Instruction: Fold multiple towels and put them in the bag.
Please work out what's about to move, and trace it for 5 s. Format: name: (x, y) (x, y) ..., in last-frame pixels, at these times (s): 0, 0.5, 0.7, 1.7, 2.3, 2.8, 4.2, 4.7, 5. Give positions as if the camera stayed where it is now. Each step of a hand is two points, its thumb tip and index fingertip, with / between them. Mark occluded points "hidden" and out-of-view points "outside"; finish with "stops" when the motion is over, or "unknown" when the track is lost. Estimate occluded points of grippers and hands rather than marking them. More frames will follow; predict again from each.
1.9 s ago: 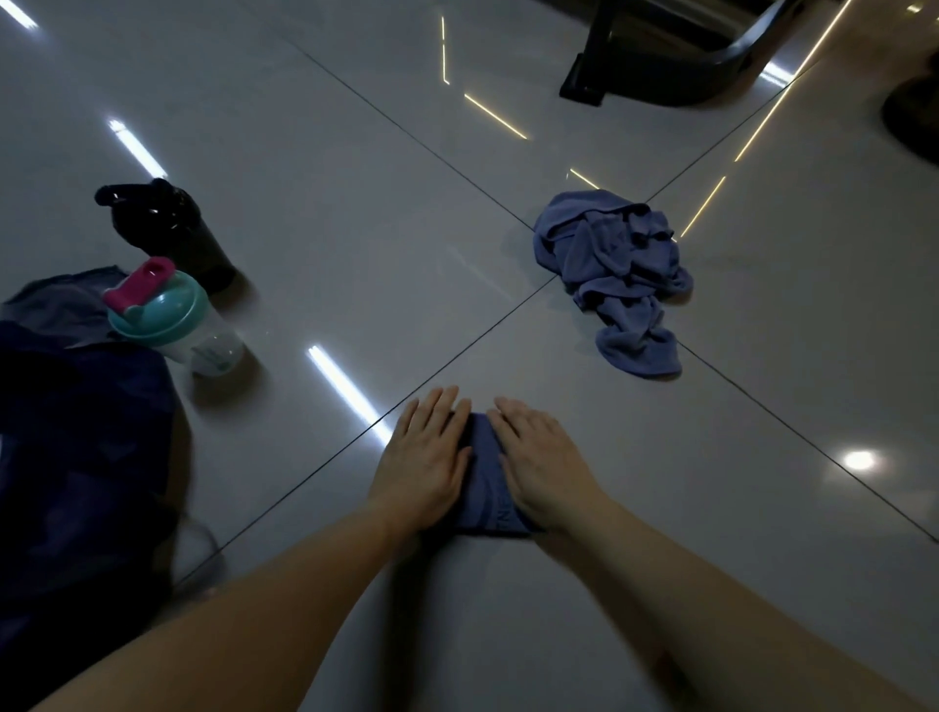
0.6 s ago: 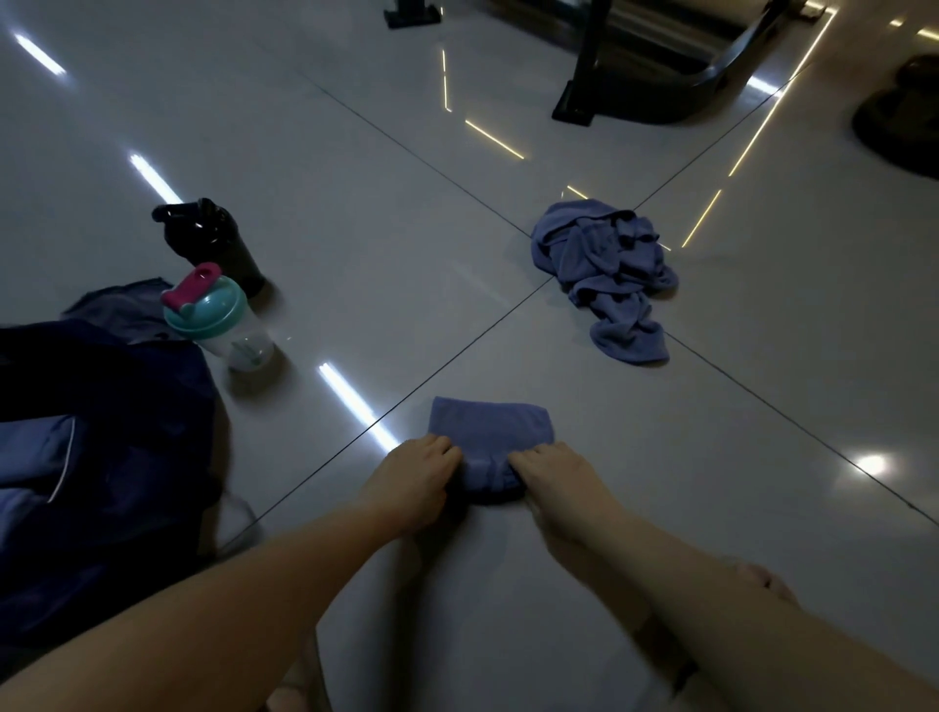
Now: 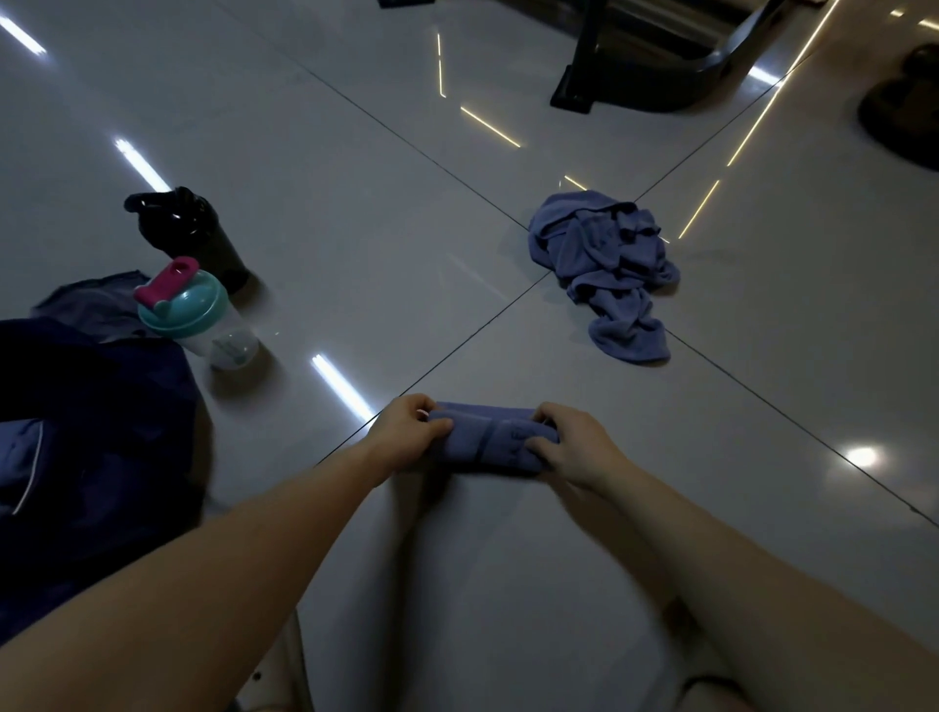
blue towel: (489, 439) (496, 431) (497, 429) (485, 429) (489, 420) (363, 387) outside outside outside
navy duffel bag: (85, 448) (85, 448) (85, 448) (85, 448) (85, 448) (85, 448) (85, 448) (85, 448) outside
left hand: (446, 422)/(442, 420) (454, 392)/(442, 399) (468, 395)/(463, 377) (464, 411)/(424, 421) (485, 390)/(470, 384) (330, 349)/(323, 336) outside outside outside
right hand: (533, 440)/(537, 435) (530, 414)/(539, 417) (529, 414)/(541, 417) (505, 464)/(525, 420) (488, 443)/(506, 426) (355, 413)/(357, 405) outside outside outside

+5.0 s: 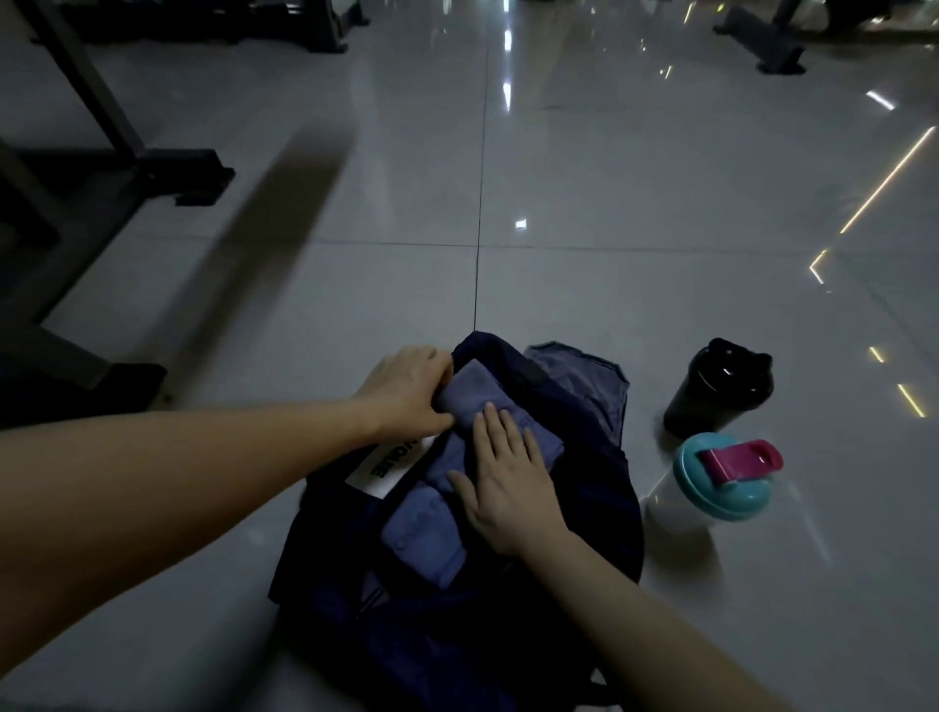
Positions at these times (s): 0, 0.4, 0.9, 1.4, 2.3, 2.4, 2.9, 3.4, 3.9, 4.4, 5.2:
blue towel: (496, 411) (496, 414) (489, 408) (486, 414) (506, 424) (504, 430) (514, 430) (525, 435) (525, 435) (520, 444) (513, 451)
navy duffel bag: (455, 529) (457, 527) (464, 528) (470, 524) (468, 526) (466, 529) (461, 532) (459, 535) (459, 542) (478, 549) (473, 553)
left hand: (451, 415)/(441, 385) (445, 415)/(439, 377) (429, 373)/(425, 380) (430, 342)/(429, 355) (437, 363)/(432, 375) (437, 370)/(432, 381) (460, 414)/(461, 411) (510, 491)/(520, 426) (508, 505)/(521, 427) (510, 505)/(520, 428) (498, 529)/(508, 456)
right hand: (453, 466)/(479, 410) (443, 467)/(469, 410) (435, 463)/(472, 403) (425, 473)/(455, 411) (419, 446)/(466, 411) (410, 458)/(453, 419) (465, 451)/(494, 448) (554, 486)/(571, 496) (534, 492)/(567, 506) (617, 528)/(626, 526) (602, 539)/(605, 533)

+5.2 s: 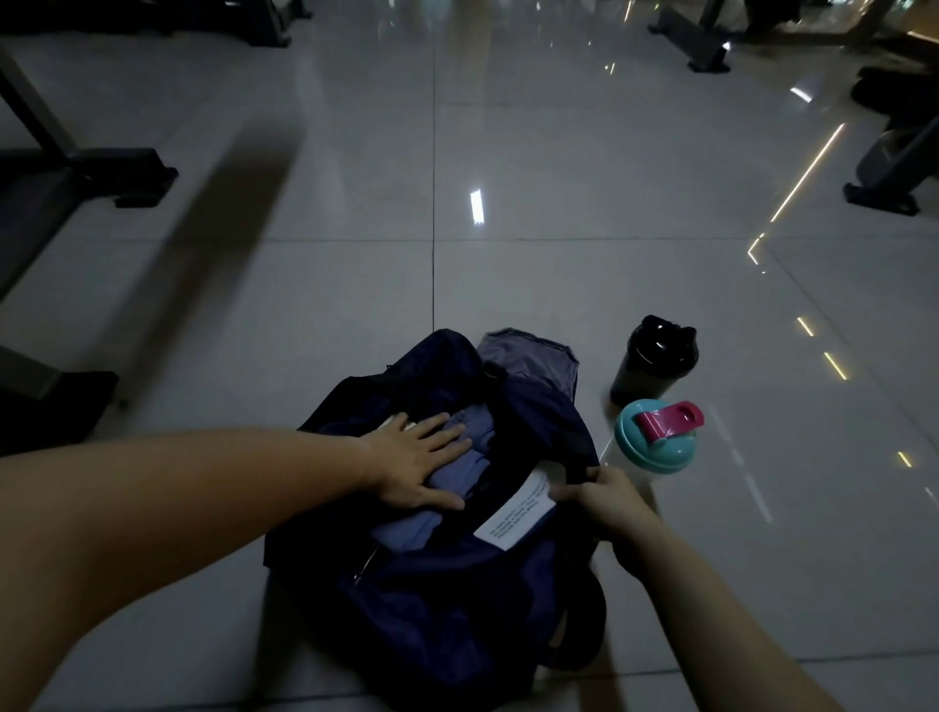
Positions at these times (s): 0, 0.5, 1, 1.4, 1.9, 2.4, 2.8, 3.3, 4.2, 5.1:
navy duffel bag: (437, 521) (471, 591) (651, 676) (651, 676) hidden hidden hidden hidden hidden hidden
left hand: (461, 500)/(468, 434) (548, 461)/(532, 390) outside outside outside outside unknown
right hand: (554, 500)/(557, 495) (582, 492)/(595, 478) outside outside outside outside unknown

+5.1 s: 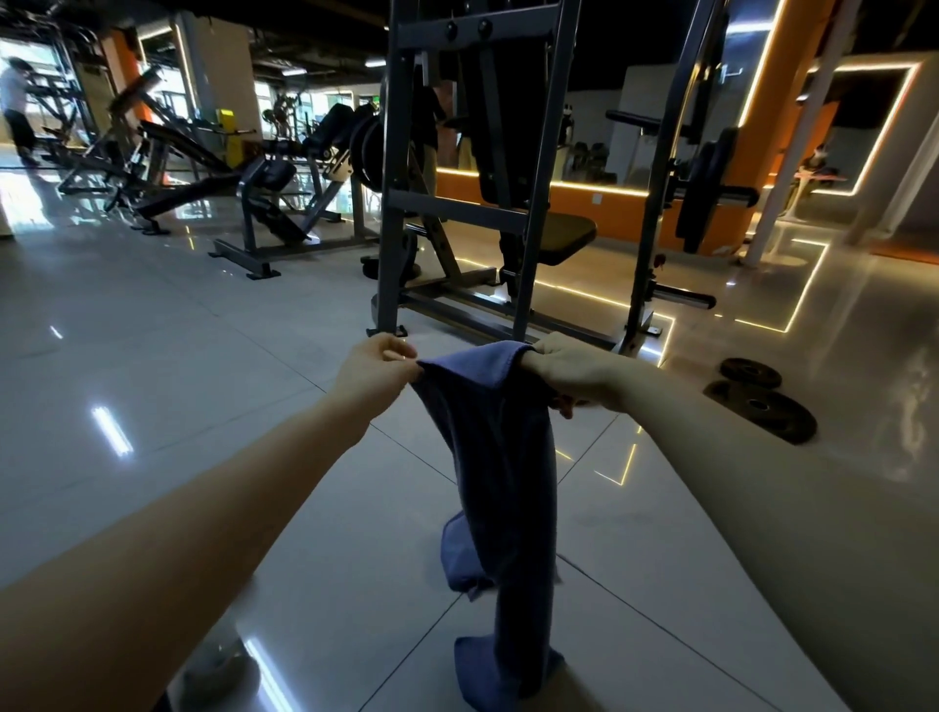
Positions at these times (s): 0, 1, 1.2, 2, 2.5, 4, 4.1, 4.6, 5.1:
blue towel: (514, 492) (466, 478) (465, 481) (448, 520) (473, 537) (489, 437) (490, 508) (447, 501) (500, 513)
left hand: (419, 370)/(421, 358) (392, 323)/(400, 334) (354, 324)/(358, 326) (350, 366)/(354, 377) (459, 429)/(465, 437) (396, 403)/(423, 407) (390, 409)/(414, 412) (434, 376)/(453, 378) (443, 362)/(435, 334)
right hand: (516, 356)/(524, 390) (516, 414)/(511, 419) (527, 432)/(517, 440) (526, 416)/(543, 420) (490, 427)/(491, 428) (561, 318)/(539, 317) (546, 344)/(527, 344) (516, 392)/(499, 397) (488, 381)/(488, 381)

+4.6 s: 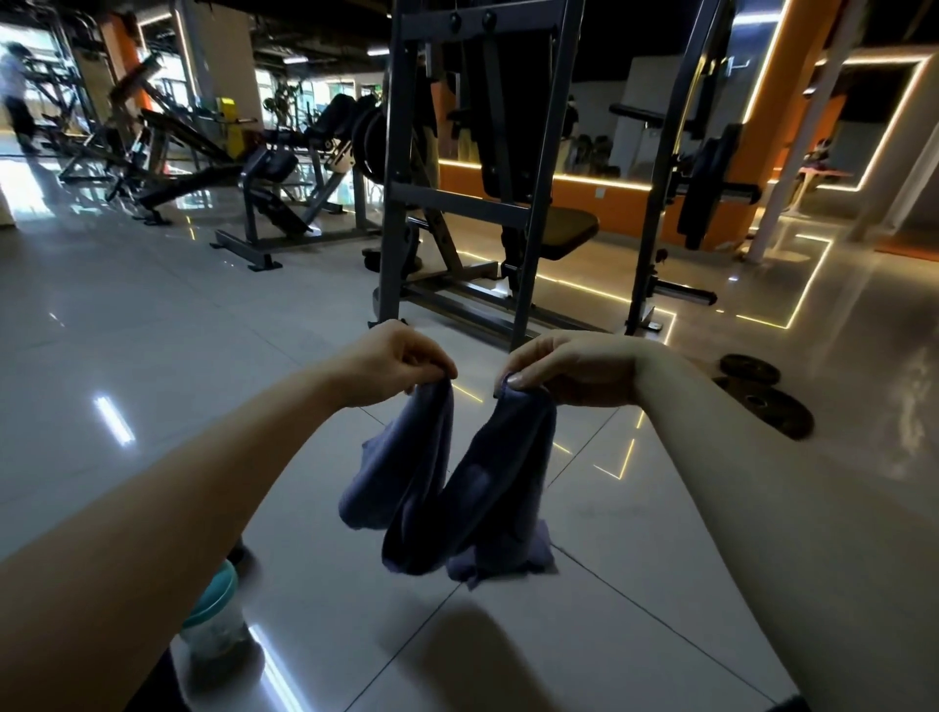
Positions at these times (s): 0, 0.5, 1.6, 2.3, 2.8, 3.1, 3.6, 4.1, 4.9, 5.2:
blue towel: (448, 492) (499, 504) (471, 510) (480, 436) (504, 463) (482, 473) (481, 472) (485, 474) (607, 480) (541, 511)
left hand: (436, 371)/(455, 373) (445, 357)/(437, 329) (465, 366)/(477, 366) (424, 437)/(433, 427) (375, 413)/(376, 413) (352, 437)/(361, 437) (360, 427)/(371, 421) (358, 427)/(373, 421) (422, 462)/(420, 446) (506, 424)/(500, 392)
right hand: (515, 387)/(498, 392) (488, 376)/(489, 376) (478, 366)/(480, 356) (547, 296)/(543, 299) (622, 366)/(622, 366) (606, 382)/(607, 384) (618, 382)/(614, 380) (621, 385)/(618, 381) (569, 383)/(567, 384) (524, 392)/(525, 393)

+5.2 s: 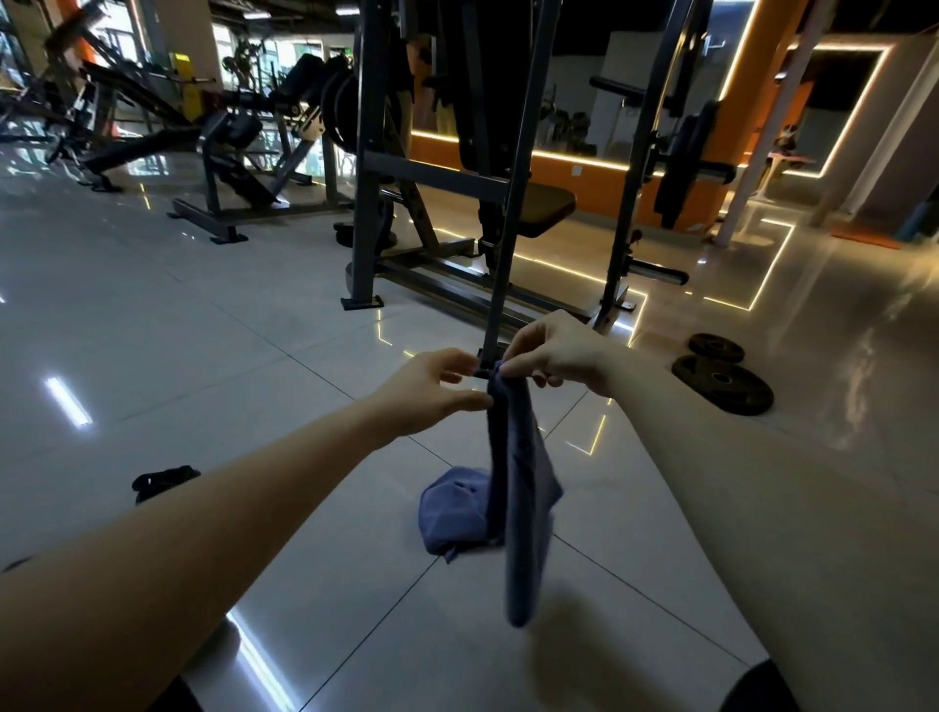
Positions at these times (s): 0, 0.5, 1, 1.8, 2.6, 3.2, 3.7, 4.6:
blue towel: (522, 484) (388, 483) (407, 457) (392, 465) (391, 460) (401, 473) (423, 461) (416, 458)
left hand: (487, 398)/(481, 367) (419, 352)/(430, 355) (359, 322)/(372, 326) (302, 347)/(308, 346) (298, 372)/(293, 370) (301, 372)/(300, 369) (320, 395)/(329, 389) (304, 397)/(312, 395)
right hand: (506, 367)/(507, 367) (447, 405)/(440, 396) (443, 436)/(433, 421) (482, 456)/(468, 450) (507, 422)/(501, 415) (518, 406)/(517, 410) (540, 423)/(528, 416) (525, 395)/(516, 391)

